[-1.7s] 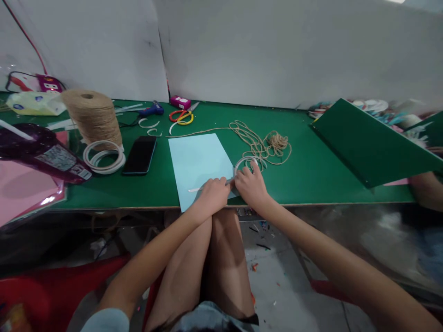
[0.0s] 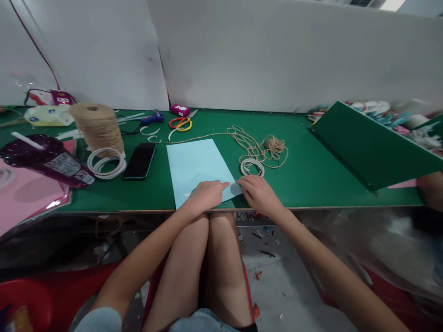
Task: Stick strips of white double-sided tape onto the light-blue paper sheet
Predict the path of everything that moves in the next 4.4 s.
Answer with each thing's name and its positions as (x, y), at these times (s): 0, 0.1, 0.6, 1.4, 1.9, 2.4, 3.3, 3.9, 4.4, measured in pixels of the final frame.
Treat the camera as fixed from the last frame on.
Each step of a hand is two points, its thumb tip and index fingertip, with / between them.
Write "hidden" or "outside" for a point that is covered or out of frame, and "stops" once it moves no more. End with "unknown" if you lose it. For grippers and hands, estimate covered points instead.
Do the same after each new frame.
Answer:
light-blue paper sheet: (200, 171) (200, 171) (200, 172) (203, 171) (214, 172) (215, 170) (209, 169) stops
white double-sided tape roll: (252, 168) (252, 168) (252, 168) (252, 168) (252, 168) (252, 168) (252, 168) (253, 167) (238, 163)
left hand: (218, 190)/(230, 183) (218, 191)/(230, 183) (215, 181)/(223, 171) (194, 172)/(203, 172) (183, 191)/(186, 183) (186, 192)/(192, 184) (183, 192)/(187, 184) (196, 185)/(201, 180) (226, 181)/(232, 170)
right hand: (244, 188)/(237, 182) (240, 194)/(232, 191) (240, 195)/(234, 194) (226, 208)/(220, 203) (216, 194)/(214, 188) (199, 196)/(193, 188) (232, 205)/(226, 195) (257, 176)/(255, 176) (245, 174)/(243, 173)

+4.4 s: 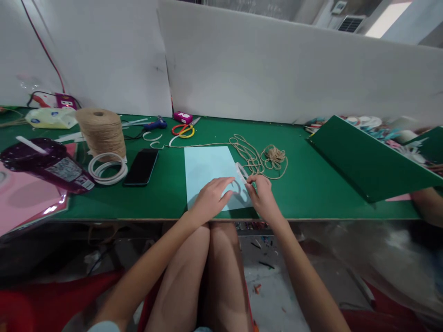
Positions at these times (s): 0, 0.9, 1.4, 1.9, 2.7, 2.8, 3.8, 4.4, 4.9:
white double-sided tape roll: (243, 173) (244, 180) (250, 174) (250, 174) (269, 166) (277, 169) stops
white tape strip: hidden (218, 181) (223, 188) (225, 195) (210, 178) (208, 176) (210, 186) (215, 181) (220, 190)
left hand: (231, 191)/(237, 180) (199, 174)/(199, 174) (199, 191)/(202, 192) (204, 203)/(208, 205) (175, 180)/(176, 180) (176, 179)/(178, 178) (186, 180)/(186, 181) (189, 180)/(187, 182) (197, 190)/(195, 195)
right hand: (248, 184)/(246, 183) (238, 192)/(234, 198) (248, 185)/(238, 179) (247, 183)/(239, 175) (254, 170)/(251, 165) (244, 174)/(241, 171) (234, 184)/(228, 185) (241, 179)/(240, 188) (242, 186)/(247, 194)

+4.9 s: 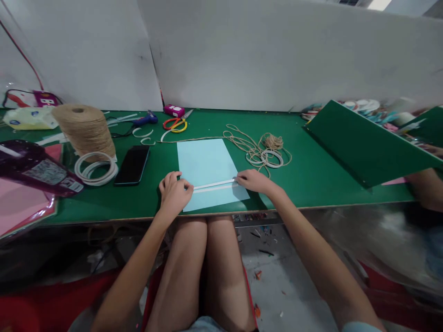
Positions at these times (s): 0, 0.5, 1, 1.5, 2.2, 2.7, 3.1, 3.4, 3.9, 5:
loose tangle of jute twine: (265, 147) (265, 147) (265, 147) (265, 147) (265, 147) (265, 147) (265, 147) (265, 147) (265, 147) (249, 157)
white tape strip: (214, 184) (214, 186) (212, 186) (213, 186) (205, 192) (210, 191) stops
left hand: (191, 186)/(189, 191) (190, 186)/(190, 191) (189, 186)/(189, 190) (190, 185)/(189, 189) (187, 186)/(184, 191) (183, 189)/(181, 191) (180, 188)/(185, 182) (178, 189)/(185, 179) stops
right hand: (237, 179)/(243, 187) (239, 181)/(243, 189) (238, 182)/(241, 188) (239, 182)/(242, 183) (213, 198)/(209, 184) (229, 210)/(223, 190) (254, 175)/(249, 163) (261, 165)/(259, 158) (277, 165)/(274, 165) (259, 147)/(256, 150)

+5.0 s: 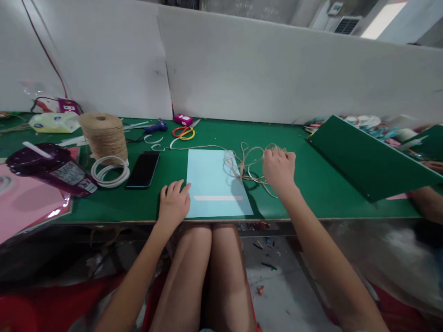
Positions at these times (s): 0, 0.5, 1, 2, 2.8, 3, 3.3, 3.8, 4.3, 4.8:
light-blue paper sheet: (215, 181) (215, 181) (215, 181) (215, 181) (215, 181) (215, 181) (215, 181) (209, 180) (198, 179) (197, 179)
white double-sided tape roll: (277, 161) (288, 170) (272, 159) (230, 166) (293, 138) (286, 148) (294, 139) (273, 141) (229, 169) (233, 168)
loose tangle of jute twine: (255, 166) (262, 165) (251, 172) (251, 172) (272, 155) (269, 158) (265, 159) stops
left hand: (186, 194)/(190, 184) (187, 193)/(190, 185) (189, 192)/(193, 183) (202, 194)/(203, 184) (202, 194)/(203, 181) (202, 194)/(203, 181) (203, 194)/(203, 183) (196, 192)/(197, 178) (183, 194)/(187, 177) (175, 192)/(172, 173)
right hand: (265, 158)/(262, 160) (281, 159)/(284, 164) (282, 149)/(281, 158) (229, 176)/(219, 174) (290, 142)/(289, 137) (284, 149)/(285, 146) (292, 142)/(290, 140) (271, 143)/(266, 139) (224, 177)/(218, 173) (227, 178)/(223, 172)

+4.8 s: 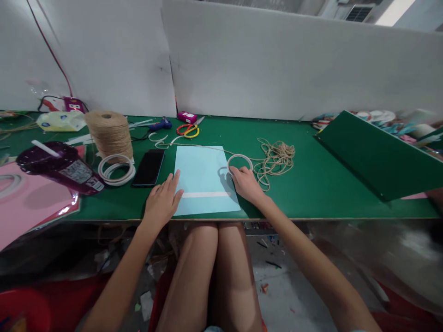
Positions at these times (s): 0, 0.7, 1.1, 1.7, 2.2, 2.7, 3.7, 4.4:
white double-sided tape roll: (240, 166) (212, 174) (214, 175) (237, 175) (246, 180) stops
white tape strip: hidden hidden hidden (201, 177) (207, 188) stops
left hand: (181, 191)/(178, 172) (209, 181)/(207, 166) (202, 182)/(204, 180) (168, 173)/(169, 174) (178, 188)/(180, 192) (179, 189)/(180, 192) (178, 191)/(179, 179) (221, 202)/(220, 185)
right hand: (234, 176)/(229, 170) (217, 189)/(204, 171) (214, 195)/(201, 179) (232, 178)/(236, 185) (237, 183)/(241, 187) stops

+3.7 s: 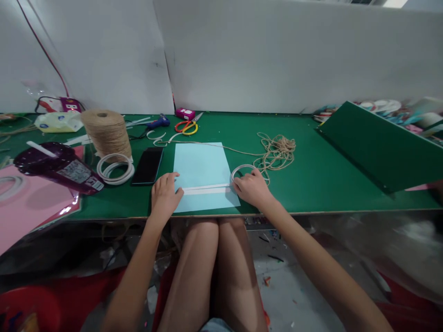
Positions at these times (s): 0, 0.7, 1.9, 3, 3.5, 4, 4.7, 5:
left hand: (178, 188)/(178, 176) (221, 198)/(219, 181) (222, 199)/(224, 184) (222, 199)/(226, 188) (222, 198)/(227, 187) (222, 197)/(226, 187) (226, 199)/(228, 186) (226, 199)/(230, 187)

